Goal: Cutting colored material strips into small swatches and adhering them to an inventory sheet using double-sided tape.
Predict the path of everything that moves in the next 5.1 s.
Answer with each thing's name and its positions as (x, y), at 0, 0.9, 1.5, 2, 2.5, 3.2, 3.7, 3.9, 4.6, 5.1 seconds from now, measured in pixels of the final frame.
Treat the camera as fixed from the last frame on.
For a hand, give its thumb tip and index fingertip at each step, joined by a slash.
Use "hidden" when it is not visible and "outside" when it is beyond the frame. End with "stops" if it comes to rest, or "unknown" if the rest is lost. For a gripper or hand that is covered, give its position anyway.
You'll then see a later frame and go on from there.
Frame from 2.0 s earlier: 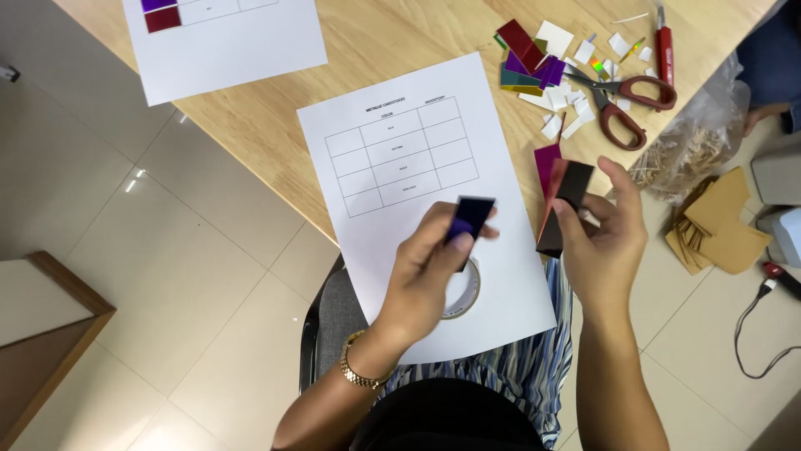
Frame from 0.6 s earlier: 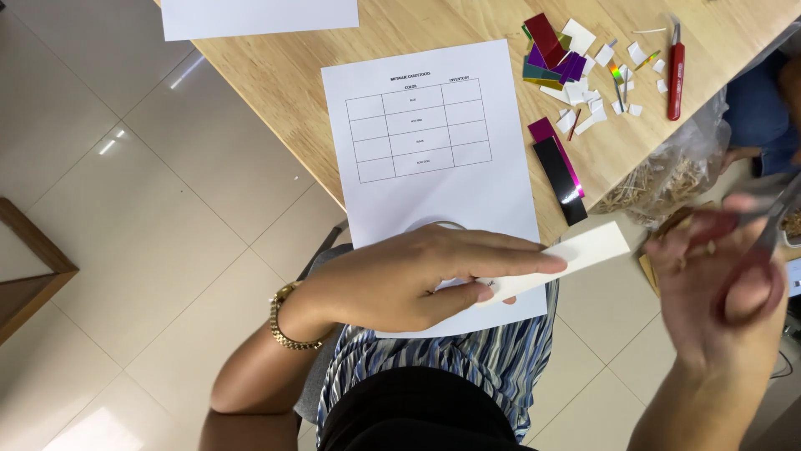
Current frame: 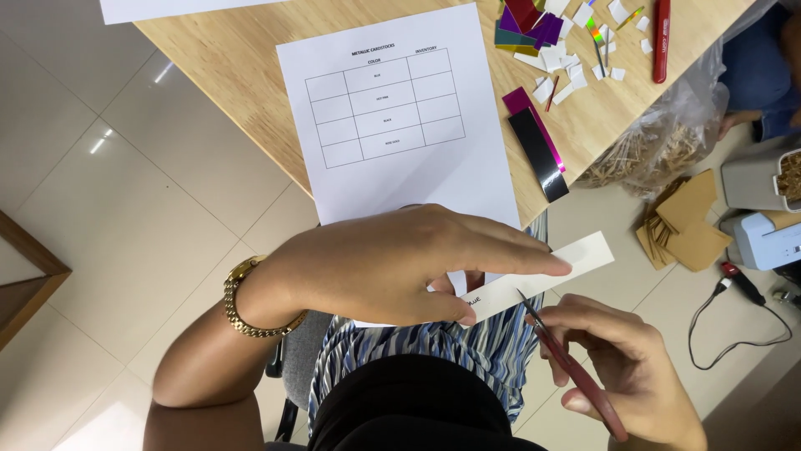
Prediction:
red-handled scissors: (566, 360) (554, 335) (554, 313) (623, 310) (634, 296) (589, 301) (499, 260) (499, 252) (516, 254) (483, 316)
small blue metallic swatch: hidden hidden hidden hidden hidden (308, 110) (321, 97) (317, 100) (307, 119) (413, 232)
blue metallic strip: (541, 276) (536, 267) (539, 251) (541, 142) (542, 47) stops
left hand: (465, 315)/(568, 272) (467, 306)/(561, 254) (481, 289)/(570, 226) (503, 22)/(544, 34) (562, 65)/(593, 19) (277, 111)/(308, 107) (308, 91)/(322, 89) (309, 97)/(322, 75) (295, 111)/(301, 126) (413, 248)/(405, 233)
right hand: (562, 399)/(534, 320) (540, 366)/(535, 310) (534, 341)/(534, 291) (600, 324)/(595, 287) (613, 309)/(607, 269) (577, 317)/(579, 274) (480, 280)/(492, 237) (487, 267)/(491, 237) (508, 271)/(502, 241) (460, 329)/(461, 282)

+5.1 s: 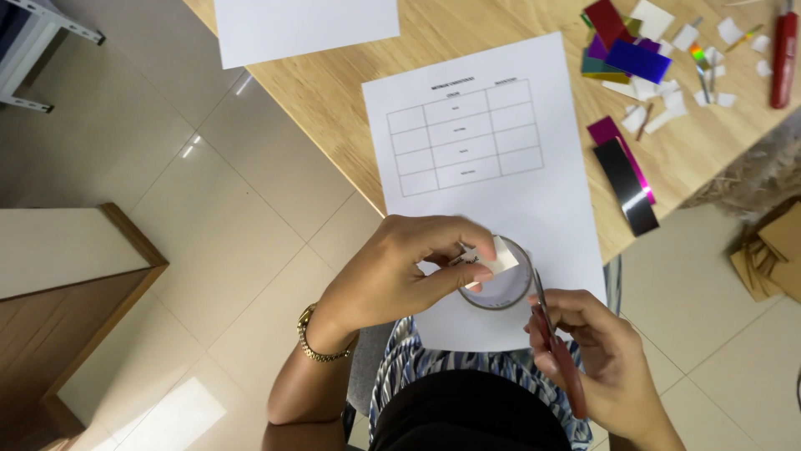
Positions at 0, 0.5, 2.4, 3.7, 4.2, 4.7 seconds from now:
red-handled scissors: (556, 345) (579, 232) (560, 200) stops
small blue metallic swatch: (491, 259) (463, 226) outside (108, 321) (586, 166) (422, 167)
red craft tweezers: (783, 56) (783, 56) outside (146, 345) (661, 223) (785, 41)
left hand: (489, 275)/(483, 260) (464, 241)/(470, 204) outside (91, 364)/(116, 292) (598, 270)/(591, 174) (417, 183)/(422, 167)
right hand: (529, 355)/(531, 307) (569, 258)/(593, 226) unknown

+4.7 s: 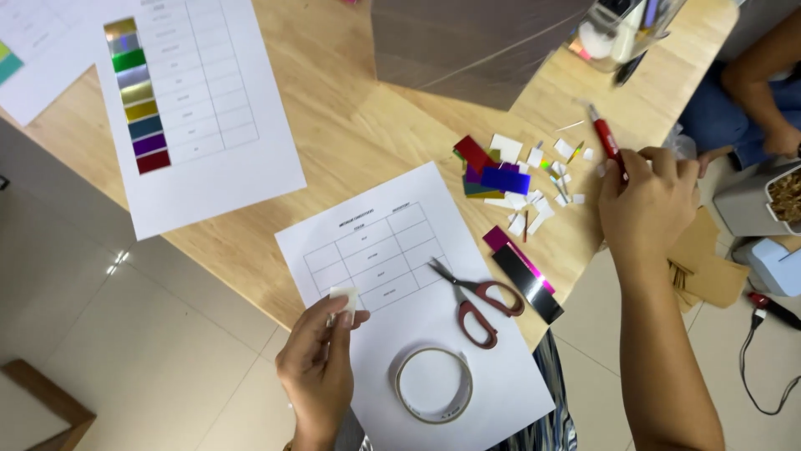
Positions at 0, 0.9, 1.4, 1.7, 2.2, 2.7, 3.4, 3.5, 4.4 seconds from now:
red-handled scissors: (476, 301) (481, 307) (525, 406) (517, 381) (517, 375) (514, 367) (518, 347) (523, 330) (492, 227)
small blue metallic swatch: (343, 303) (419, 355) (467, 332) (467, 319) (467, 317) (468, 312) (479, 296) (483, 279) (362, 259)
left hand: (341, 319)/(342, 304) (418, 369)/(410, 340) (477, 332)/(469, 318) (476, 319)/(470, 306) (479, 319)/(470, 305) (478, 317)/(471, 304) (488, 301)/(478, 291) (492, 283)/(484, 273) (357, 265)/(364, 264)
right hand: (616, 160)/(624, 155) (491, 323)/(497, 304) (523, 439)/(497, 406) (507, 403)/(501, 394) (506, 393)/(500, 390) (502, 384)/(510, 392) (508, 359)/(515, 374) (510, 342)/(515, 361) (487, 245)/(510, 228)

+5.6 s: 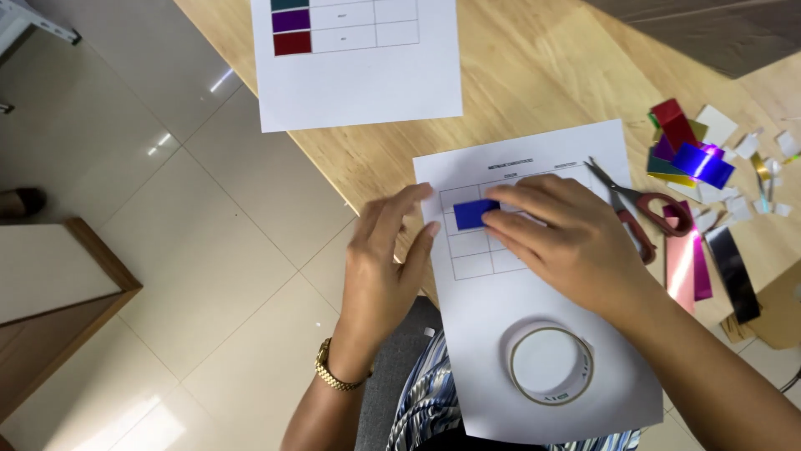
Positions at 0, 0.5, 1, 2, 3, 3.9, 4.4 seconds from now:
red-handled scissors: (636, 207) (636, 207) (636, 207) (636, 207) (620, 200) (758, 298) (783, 345)
small blue metallic swatch: (476, 214) (446, 185) (450, 188) (452, 190) (492, 233) outside hidden
left hand: (431, 225)/(428, 193) (428, 210)/(433, 194) (427, 209)/(433, 191) (428, 205)/(419, 175) (469, 226)/(489, 254) outside (744, 134)/(713, 162)
right hand: (489, 221)/(492, 219) (466, 195)/(459, 185) (492, 188)/(465, 179) (489, 186)/(466, 180) (636, 222)/(661, 204) (778, 316)/outside (782, 361)/outside

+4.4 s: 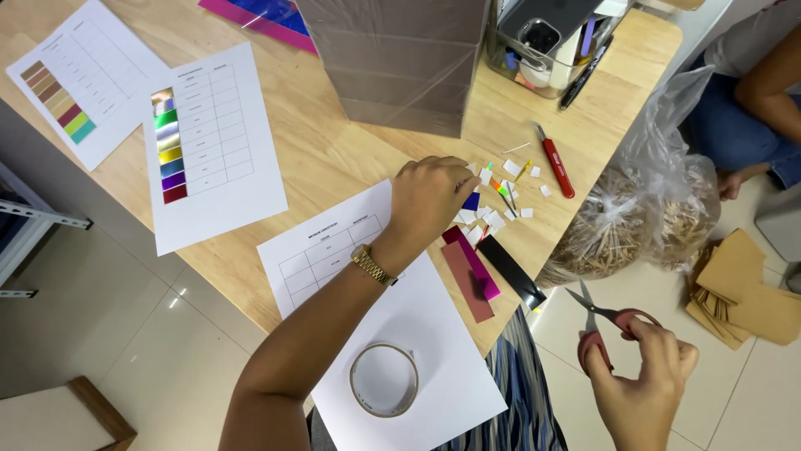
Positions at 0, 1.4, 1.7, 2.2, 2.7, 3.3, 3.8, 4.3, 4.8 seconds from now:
red-handled scissors: (603, 324) outside outside outside outside outside (486, 435) (482, 399) (478, 315)
small blue metallic swatch: hidden (438, 396) (444, 416) (445, 413) (444, 399) (449, 388) (459, 374) (456, 351) (454, 274)
left hand: (465, 175)/(452, 198) (437, 411)/(433, 393) (442, 431)/(435, 424) (443, 426)/(428, 428) (444, 411)/(433, 409) (452, 402)/(441, 397) (463, 386)/(450, 385) (460, 362)/(446, 363) (454, 284)/(442, 284)
right hand: (594, 338)/(615, 324) outside outside outside outside outside (464, 437)/outside (461, 404)/(495, 429) (459, 323)/(450, 318)

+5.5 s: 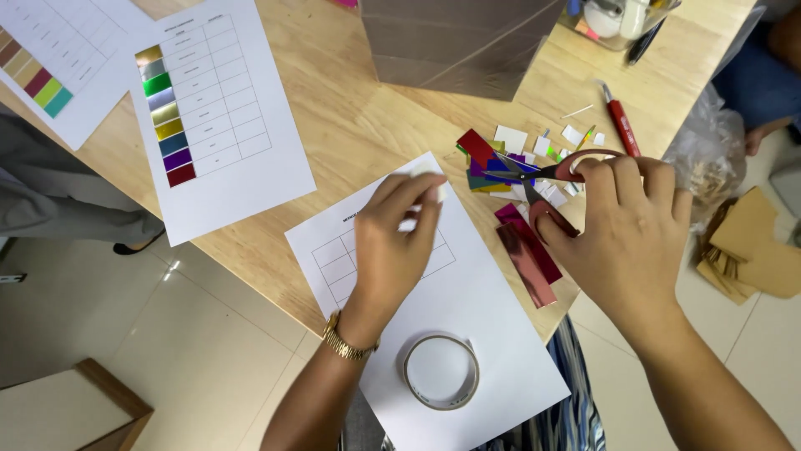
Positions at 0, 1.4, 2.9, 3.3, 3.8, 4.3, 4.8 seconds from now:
red-handled scissors: (548, 183) (500, 268) (474, 256) stops
small blue metallic swatch: (432, 190) (389, 307) (320, 256) (326, 255) stops
left hand: (431, 193)/(444, 182) (369, 302)/(381, 311) (302, 280)/(306, 265) (307, 279)/(308, 264) (307, 279)/(307, 263) (306, 278)/(308, 263) (312, 274)/(291, 247)
right hand: (543, 198)/(579, 175) (483, 280)/(479, 267) (337, 259)/(327, 259) (369, 247)/(338, 246) (371, 252)/(340, 248) (370, 252)/(340, 250) (364, 254)/(337, 250)

